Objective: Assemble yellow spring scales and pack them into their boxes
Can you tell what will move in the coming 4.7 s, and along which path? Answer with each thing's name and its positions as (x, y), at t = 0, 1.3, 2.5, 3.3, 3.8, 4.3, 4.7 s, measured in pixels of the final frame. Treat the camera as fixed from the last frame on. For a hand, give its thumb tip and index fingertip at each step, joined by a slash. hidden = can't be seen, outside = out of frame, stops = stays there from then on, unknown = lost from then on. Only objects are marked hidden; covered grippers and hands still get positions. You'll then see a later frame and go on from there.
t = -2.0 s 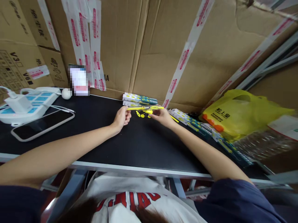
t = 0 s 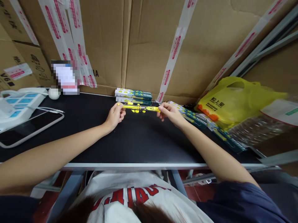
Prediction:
right hand: (158, 107)/(160, 112) (160, 105)/(161, 114) (156, 114)/(161, 107) (160, 113)/(158, 113) (160, 113)/(160, 113) (157, 113)/(160, 110) (157, 114)/(159, 108)

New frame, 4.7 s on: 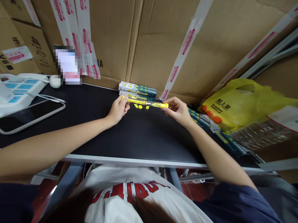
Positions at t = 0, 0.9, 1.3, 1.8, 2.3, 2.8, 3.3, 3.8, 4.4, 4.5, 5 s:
right hand: (162, 111)/(164, 105) (166, 103)/(164, 113) (168, 101)/(164, 112) (167, 102)/(163, 112) (164, 106)/(163, 105) (162, 109)/(164, 104) (160, 113)/(162, 106) (164, 107)/(167, 104) (163, 108)/(166, 106) (162, 108)/(166, 106) (164, 107)/(168, 103)

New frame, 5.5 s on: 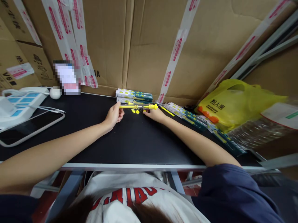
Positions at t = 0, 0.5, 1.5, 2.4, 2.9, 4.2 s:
small yellow end cap: (144, 111) (158, 108) (155, 111) stops
right hand: (144, 112)/(145, 111) (158, 110)/(160, 108) (156, 111)/(157, 109) (156, 112)/(158, 110) (158, 108)/(158, 112) (156, 109)/(156, 113)

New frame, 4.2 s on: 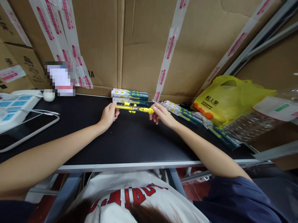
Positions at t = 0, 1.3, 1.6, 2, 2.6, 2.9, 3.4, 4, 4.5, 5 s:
left hand: (116, 102)/(116, 110) (124, 105)/(120, 113) (123, 105)/(120, 113) (123, 105)/(120, 112) stops

